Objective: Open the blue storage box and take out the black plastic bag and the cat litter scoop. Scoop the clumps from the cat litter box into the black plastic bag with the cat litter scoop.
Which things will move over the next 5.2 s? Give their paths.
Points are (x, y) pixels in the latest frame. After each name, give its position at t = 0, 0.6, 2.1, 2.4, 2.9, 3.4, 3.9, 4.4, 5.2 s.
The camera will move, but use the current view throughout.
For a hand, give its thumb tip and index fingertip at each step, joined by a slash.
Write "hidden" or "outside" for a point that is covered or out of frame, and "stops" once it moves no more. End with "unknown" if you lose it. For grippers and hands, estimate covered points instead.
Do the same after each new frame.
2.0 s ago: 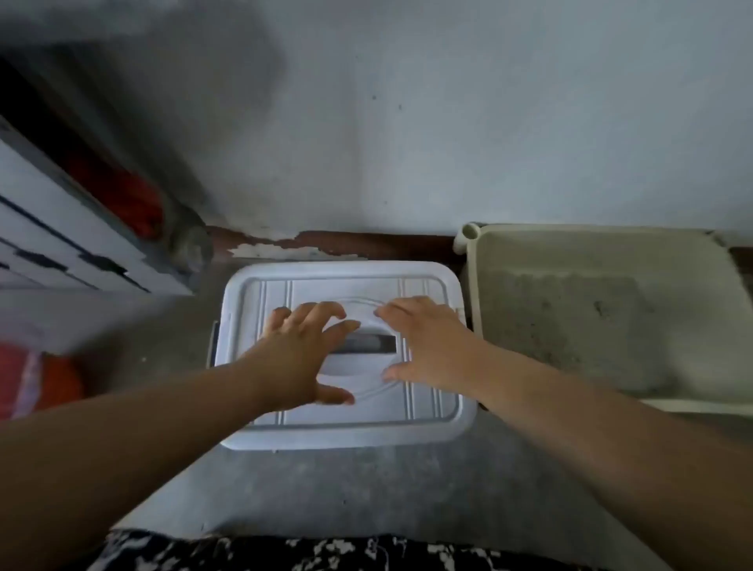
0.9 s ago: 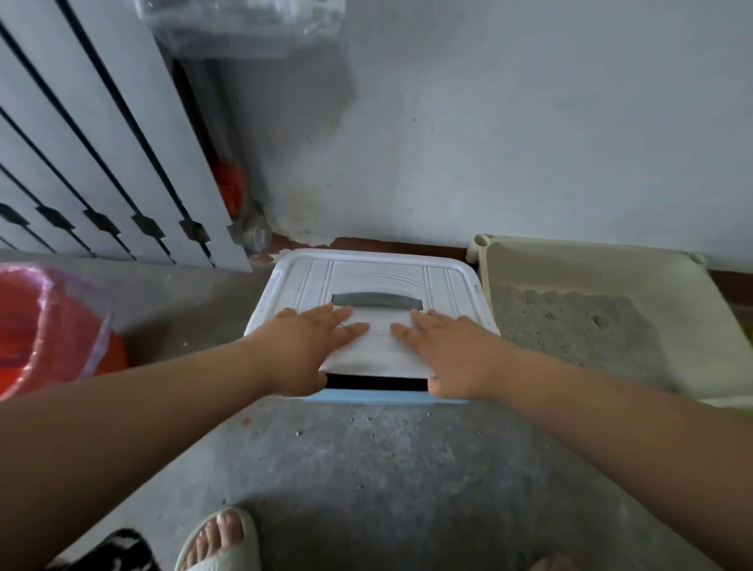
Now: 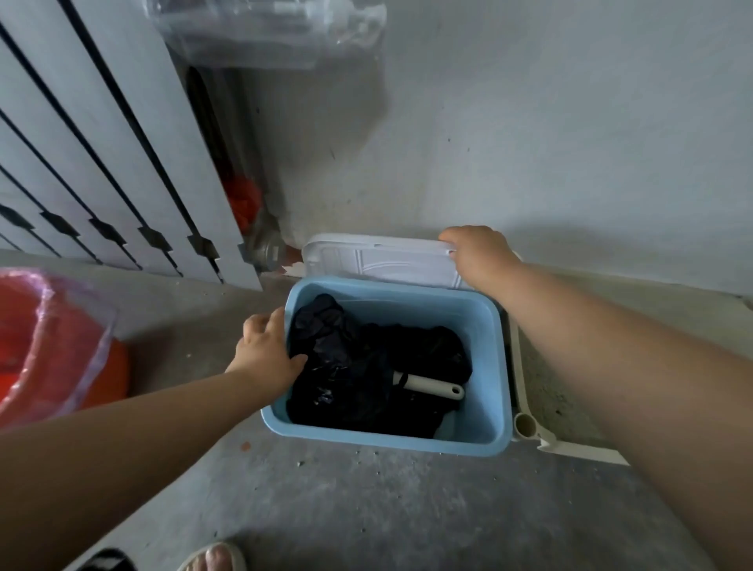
white storage box lid: (394, 263) (409, 259) stops
black plastic bag: (339, 365) (339, 365) (399, 276) (510, 297) (520, 457) (581, 480) outside outside outside
cream cat litter scoop: (409, 381) (409, 381) (593, 325) outside outside outside outside outside (722, 448)
left hand: (306, 356)/(287, 312) (289, 369)/(285, 306) (316, 240)/(321, 236) (385, 309)/(420, 285) (362, 324)/(396, 367) outside/(457, 322) (498, 428)/(478, 405) (577, 555)/(562, 547) (526, 551)/(509, 546)
right hand: (464, 251)/(448, 249) (447, 280)/(426, 254) (647, 337)/(625, 309) (718, 340)/(733, 378) (738, 431)/(742, 441) outside outside outside (741, 515)/(741, 494)

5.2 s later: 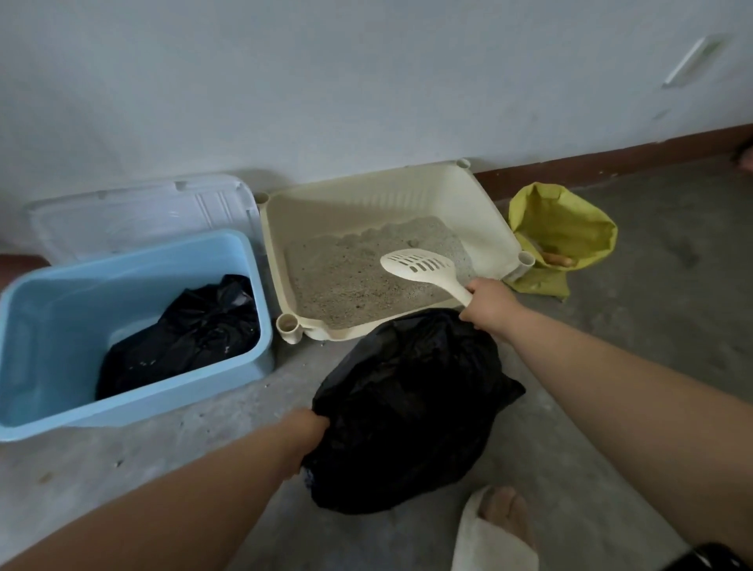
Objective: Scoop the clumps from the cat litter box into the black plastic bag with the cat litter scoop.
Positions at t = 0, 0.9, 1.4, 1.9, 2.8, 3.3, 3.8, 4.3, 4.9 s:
black plastic bag: (406, 410) (413, 396) (421, 395) (423, 402) (429, 395) (433, 391) (448, 416) (433, 411) (437, 415)
cream cat litter scoop: (438, 274) (445, 275) (409, 265) (417, 274) (474, 270) (468, 277) (464, 283) (451, 283) (457, 283)
left hand: (322, 422)/(320, 427) (323, 406)/(342, 387) (354, 412)/(345, 368) (340, 411)/(357, 376) (338, 396)/(363, 369) (342, 385)/(372, 364) (351, 403)/(385, 400) (340, 392)/(366, 378) (365, 389)/(376, 382)
right hand: (464, 317)/(465, 303) (454, 328)/(458, 321) (430, 307)/(430, 287) (447, 299)/(442, 286) (481, 232)/(478, 228) (493, 247)/(497, 250) (498, 261)/(487, 261) (462, 312)/(464, 311) (473, 327)/(478, 326)

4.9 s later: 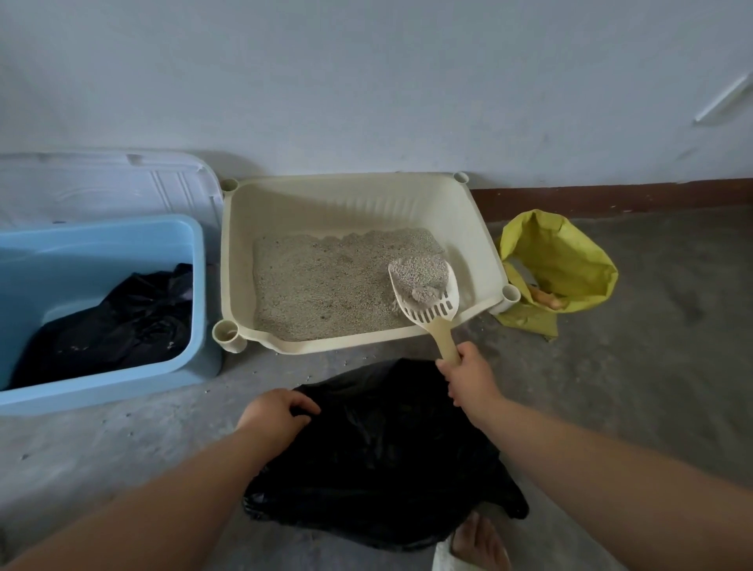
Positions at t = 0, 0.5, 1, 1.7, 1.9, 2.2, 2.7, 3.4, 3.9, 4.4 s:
black plastic bag: (382, 457) (381, 462) (380, 445) (370, 440) (371, 435) (368, 444) (364, 445) (361, 440) (366, 441) (368, 439)
cream cat litter scoop: (431, 308) (430, 314) (412, 309) (397, 343) (413, 288) (462, 293) (436, 313) (412, 297) (421, 293) (425, 279)
left hand: (308, 414)/(321, 408) (289, 424)/(331, 419) (292, 408)/(316, 376) (288, 415)/(314, 373) (302, 411)/(315, 381) (279, 430)/(322, 418) (268, 429)/(306, 428) (280, 405)/(305, 396) (290, 402)/(318, 388) (304, 406)/(319, 384)
right hand: (441, 361)/(447, 360) (444, 368)/(444, 363) (443, 369)/(443, 360) (457, 387)/(455, 367) (461, 329)/(450, 306) (492, 266)/(493, 270) (458, 293)/(457, 293) (423, 333)/(429, 324) (431, 346)/(438, 337) (437, 336)/(445, 328)

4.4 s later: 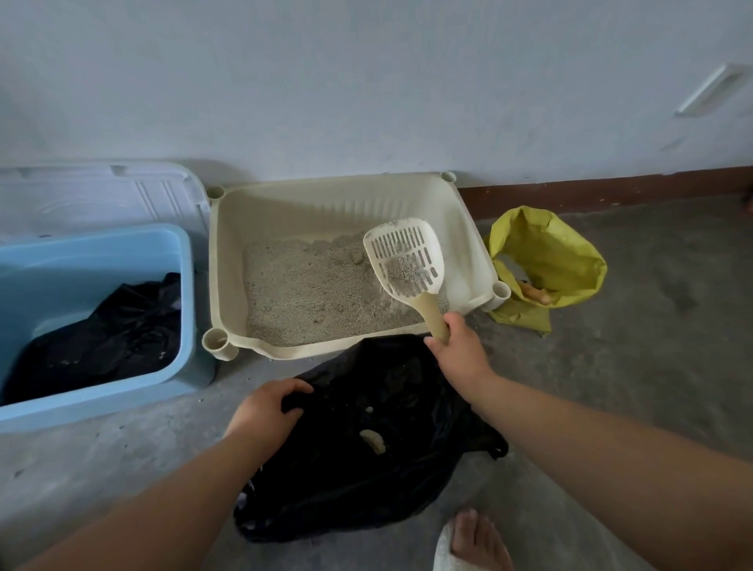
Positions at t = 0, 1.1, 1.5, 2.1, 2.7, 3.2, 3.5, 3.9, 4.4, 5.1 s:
black plastic bag: (362, 441) (361, 442) (357, 439) (355, 438) (357, 445) (357, 446) (357, 444) (357, 444) (356, 451) (354, 461)
cream cat litter scoop: (414, 279) (390, 314) (439, 289) (389, 282) (388, 265) (395, 264) (397, 272) (387, 301) (385, 382) (439, 277)
left hand: (298, 411)/(312, 389) (283, 400)/(299, 362) (280, 398)/(299, 366) (275, 414)/(312, 410) (268, 416)/(309, 414) (281, 417)/(317, 410) (296, 398)/(313, 390) (284, 394)/(301, 360) (293, 400)/(306, 366) (281, 420)/(320, 417)
right hand: (428, 336)/(436, 328) (440, 355)/(440, 337) (468, 288)/(468, 282) (408, 306)/(406, 299) (402, 310)/(411, 302) (411, 317)/(420, 299) (418, 324)/(423, 311) (423, 350)/(425, 335) (453, 382)/(444, 376) (474, 261)/(466, 259)

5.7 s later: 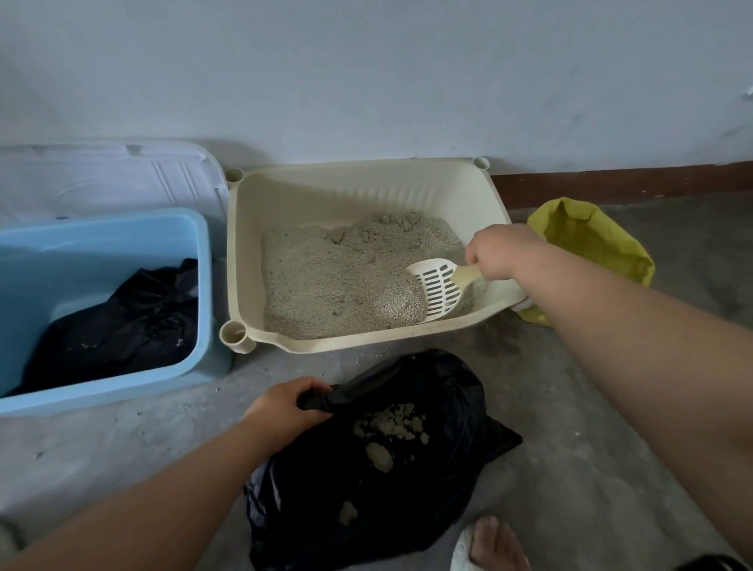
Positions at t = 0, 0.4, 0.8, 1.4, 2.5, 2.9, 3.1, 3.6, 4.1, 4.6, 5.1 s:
cream cat litter scoop: (445, 284) (417, 299) (407, 305) (409, 292) (408, 280) (393, 370) (406, 386) (406, 277) (428, 290) (381, 308) (375, 289)
left hand: (329, 415)/(333, 394) (329, 408)/(326, 414) (334, 387)/(336, 394) (344, 373)/(335, 376) (347, 367)/(345, 379) (332, 359)/(335, 368) (338, 363)/(340, 372) (331, 362)/(334, 366) (335, 372)/(337, 377) (331, 368)/(334, 375) (329, 366)/(332, 371)
right hand: (494, 263)/(475, 269) (465, 297)/(444, 302) (444, 312)/(435, 309) (442, 338)/(444, 307) (449, 325)/(447, 291) (459, 380)/(444, 359) (469, 381)/(452, 375) (469, 305)/(441, 276) (475, 287)/(465, 287) (416, 309)/(404, 315) (416, 317)/(410, 289)

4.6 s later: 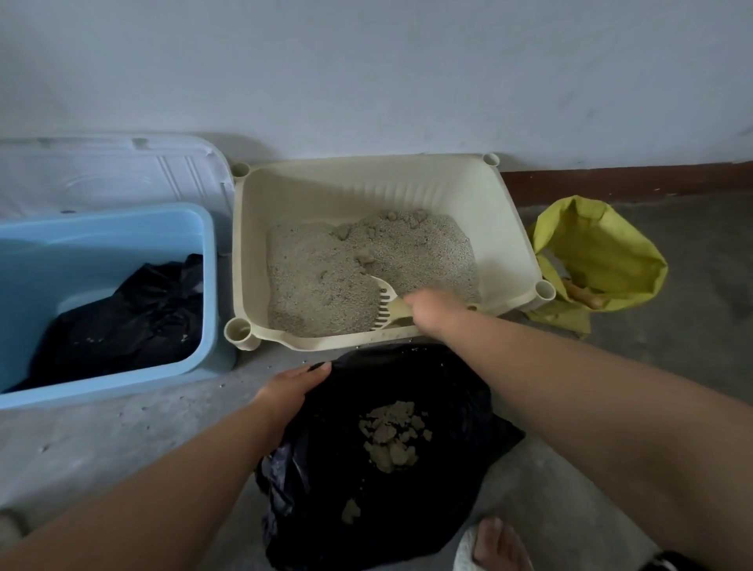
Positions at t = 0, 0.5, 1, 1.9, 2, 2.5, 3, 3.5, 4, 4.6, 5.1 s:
cream cat litter scoop: (387, 306) (381, 287) (380, 266) (384, 261) (389, 262) (402, 279) (420, 287) (407, 357) (408, 328) (418, 278) (379, 280)
left hand: (337, 367)/(340, 373) (335, 365)/(338, 370) (337, 363)/(341, 372) (333, 357)/(339, 362) (333, 355)/(338, 361) (338, 355)/(339, 362) (338, 355)/(342, 362) (339, 351)/(341, 359) (337, 352)/(341, 359) (344, 358)/(345, 366) (333, 357)/(338, 365)
right hand: (422, 308)/(410, 313) (422, 316)/(417, 287) (420, 305)/(422, 272) (430, 301)/(431, 265) (435, 304)/(436, 267) (447, 311)/(441, 279) (478, 316)/(460, 314) (468, 358)/(458, 344) (466, 350)/(458, 334) (456, 282)/(452, 280) (396, 304)/(403, 292)

